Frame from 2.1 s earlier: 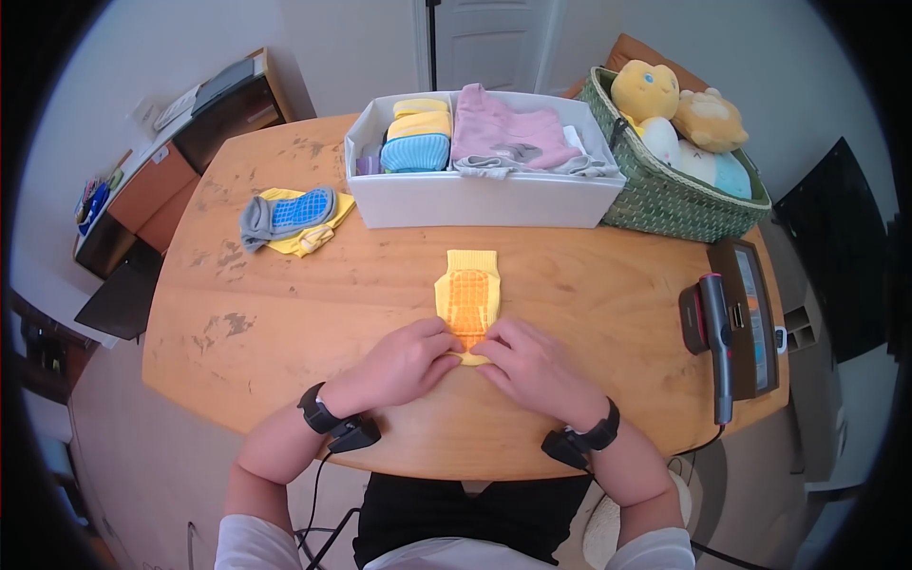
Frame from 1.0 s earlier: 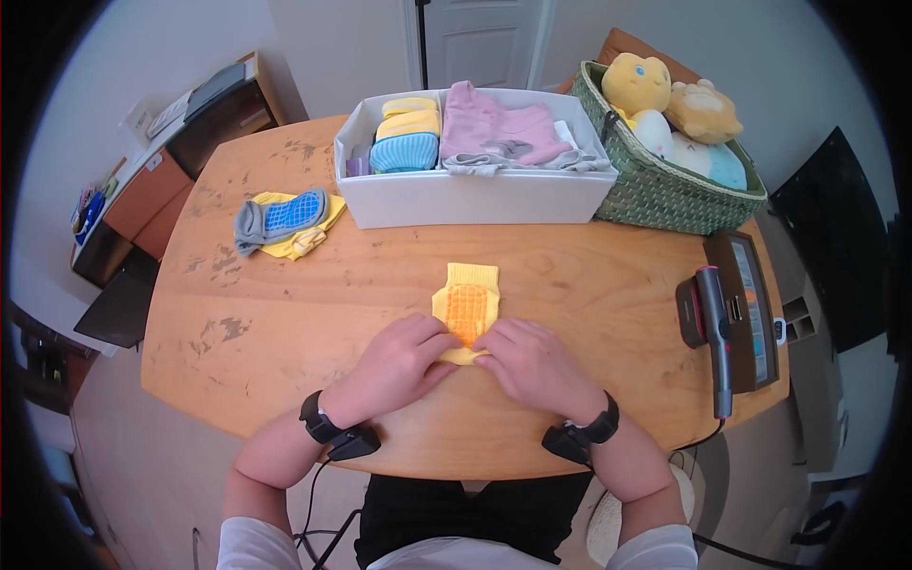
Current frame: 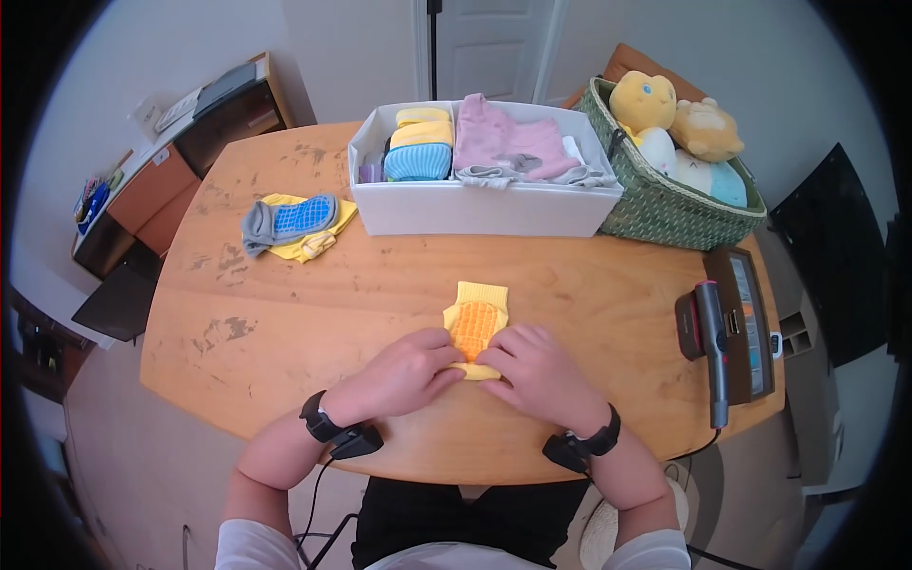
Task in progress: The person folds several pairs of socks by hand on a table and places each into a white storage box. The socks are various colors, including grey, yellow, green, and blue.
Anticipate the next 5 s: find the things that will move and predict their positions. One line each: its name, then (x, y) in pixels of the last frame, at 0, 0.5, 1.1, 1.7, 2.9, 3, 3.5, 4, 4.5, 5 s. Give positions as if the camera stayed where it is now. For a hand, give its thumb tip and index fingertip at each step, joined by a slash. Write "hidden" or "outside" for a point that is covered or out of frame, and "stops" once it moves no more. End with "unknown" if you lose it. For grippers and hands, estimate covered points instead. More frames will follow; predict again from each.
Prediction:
yellow socks with orange grips: (476, 333) (477, 330) (476, 335) (475, 344) (472, 358) (471, 358) (470, 369) (469, 370) (470, 369) (468, 351)
left hand: (458, 376)/(459, 364) (461, 374)/(463, 354) (461, 372)/(466, 349) (462, 371)/(466, 349) (462, 365)/(462, 351) (456, 350)/(458, 339) (455, 348)/(458, 343) (457, 348)/(457, 343) (451, 346)/(450, 341) (446, 330)/(444, 327)

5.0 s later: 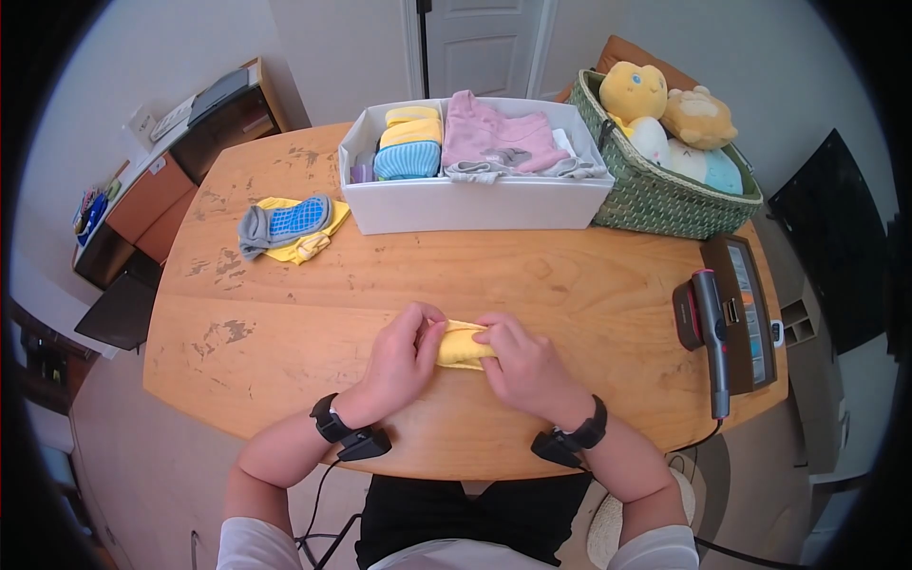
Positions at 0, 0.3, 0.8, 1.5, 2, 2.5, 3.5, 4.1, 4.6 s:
yellow socks with orange grips: (462, 346) (466, 347) (455, 354) (459, 340) (466, 333) (468, 333) (461, 336) (475, 319) (469, 330)
left hand: (439, 326)/(437, 323) (446, 337)/(442, 333) (469, 363)/(466, 328) (464, 363)/(468, 333) (462, 354)/(459, 318) (446, 341)/(446, 311) (434, 320)/(438, 308) (439, 326)/(447, 300) (460, 348)/(461, 327)
right hand: (484, 357)/(484, 338) (493, 349)/(490, 339) (482, 357)/(478, 344) (479, 352)/(480, 318) (479, 347)/(483, 320) (488, 348)/(485, 323) (485, 352)/(476, 339) (493, 337)/(498, 310) (483, 349)/(477, 312)

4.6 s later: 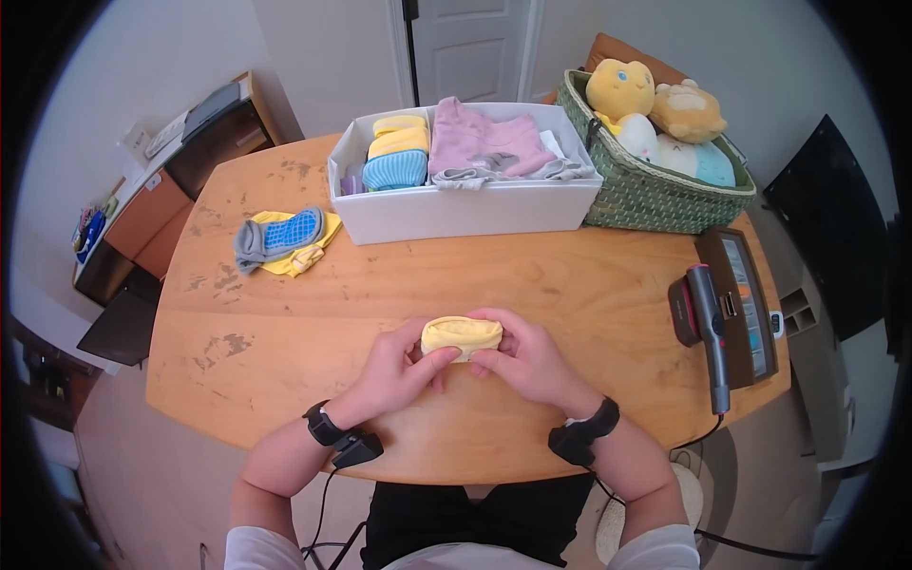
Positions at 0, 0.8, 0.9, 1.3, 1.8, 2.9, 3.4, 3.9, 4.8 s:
left hand: (453, 354)/(453, 333) (454, 350)/(457, 337) (454, 352)/(458, 340) (449, 340)/(456, 329) (450, 343)/(458, 328) (442, 333)/(458, 337) (443, 332)/(457, 335) (444, 336)/(458, 329) (445, 345)/(461, 320)
right hand: (476, 354)/(469, 318) (473, 349)/(467, 322) (473, 350)/(468, 323) (477, 342)/(475, 312) (477, 346)/(476, 319) (483, 345)/(494, 336) (484, 339)/(488, 326) (478, 350)/(477, 312) (484, 337)/(476, 312)

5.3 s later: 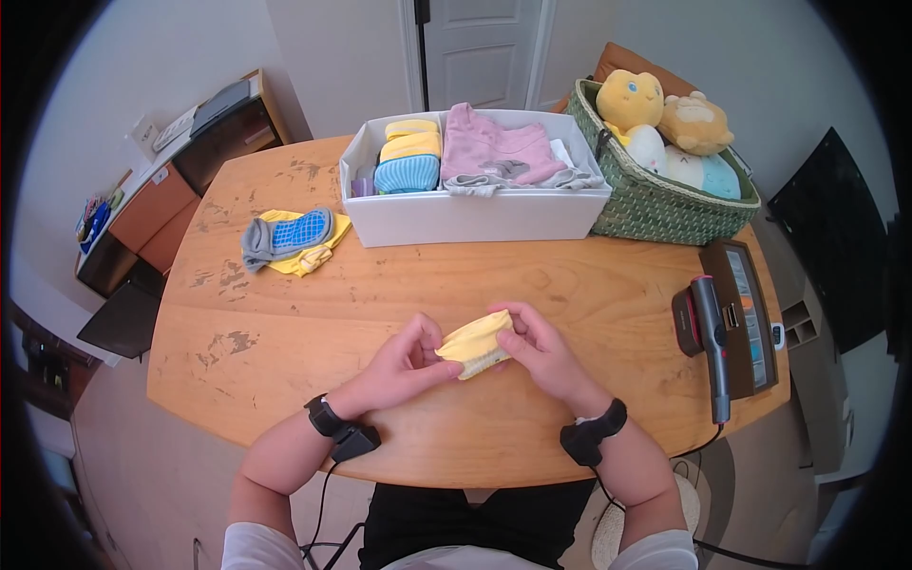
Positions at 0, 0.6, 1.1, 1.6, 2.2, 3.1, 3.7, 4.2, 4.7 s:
yellow socks with orange grips: (475, 343) (467, 339) (462, 322) (447, 322) (443, 315) (450, 321) stops
left hand: (452, 368)/(439, 345) (453, 354)/(458, 326) (451, 325)/(457, 312) (439, 328)/(442, 318) (437, 319)/(432, 313) (441, 327)/(438, 316) stops
right hand: (499, 334)/(489, 311) (486, 355)/(485, 323) (492, 325)/(486, 307) (505, 330)/(498, 325) (566, 361)/(557, 360) (581, 394)/(574, 383) stops

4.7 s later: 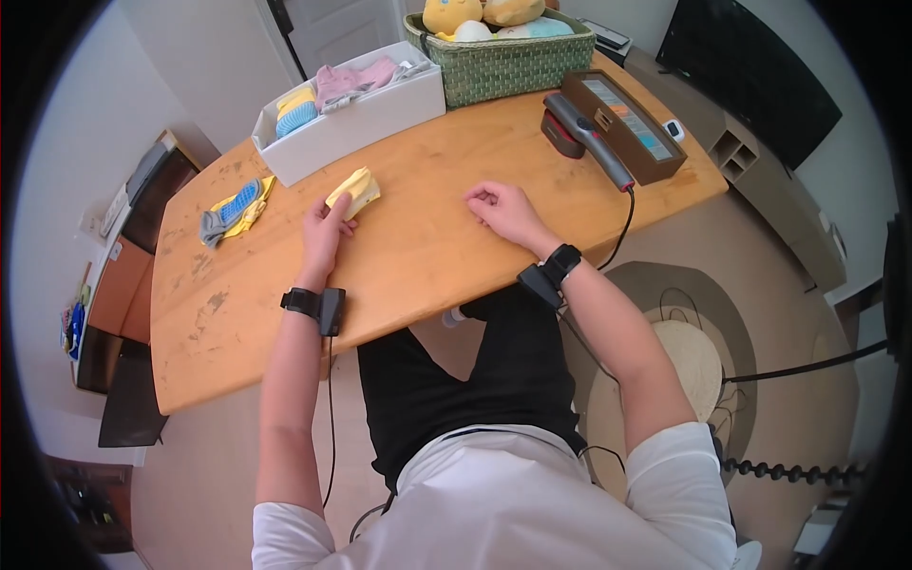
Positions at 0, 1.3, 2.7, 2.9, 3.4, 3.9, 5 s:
yellow socks with orange grips: (353, 192) (354, 193) (371, 178) (371, 175) (374, 180) (370, 168) (366, 175)
left hand: (347, 195)/(349, 195) (347, 194)/(349, 196) (362, 179)/(366, 174) (363, 179)/(361, 168) (348, 181)/(350, 186) (346, 181)/(345, 180) (346, 184)/(358, 194)
right hand: (469, 202)/(467, 201) (470, 203)/(468, 201) (378, 178)/(375, 166) (380, 179)/(379, 164) (383, 161)/(391, 157) (381, 167)/(390, 153) (393, 171)/(371, 156)

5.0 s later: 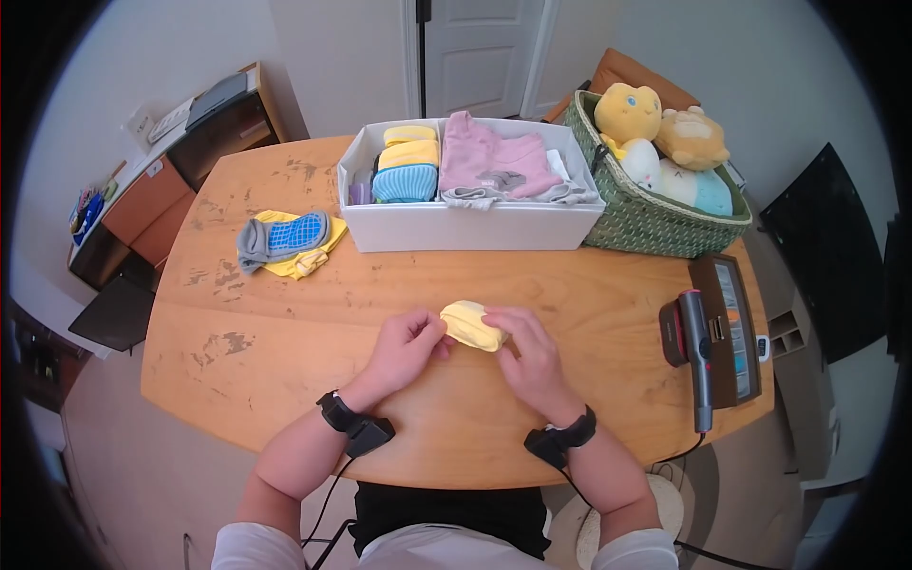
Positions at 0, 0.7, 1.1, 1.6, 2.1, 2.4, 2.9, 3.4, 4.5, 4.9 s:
yellow socks with orange grips: (472, 326) (466, 332) (466, 319) (466, 331) (479, 321) (469, 328) (461, 334) (464, 337) (462, 343) (459, 343)
left hand: (441, 319)/(450, 334) (448, 324)/(459, 327) (449, 323)/(455, 309) (450, 333)/(456, 312) (457, 333)/(461, 303) (463, 343)/(462, 311) (460, 340)/(461, 315) (462, 338)/(470, 325) (456, 342)/(466, 323) (456, 342)/(462, 324)
right hand: (506, 341)/(492, 319) (494, 350)/(483, 343) (491, 344)/(492, 312) (475, 351)/(472, 316) (493, 334)/(499, 298) (490, 339)/(492, 307) (499, 338)/(499, 332) (503, 333)/(505, 331) (497, 358)/(503, 352) (499, 351)/(504, 346)

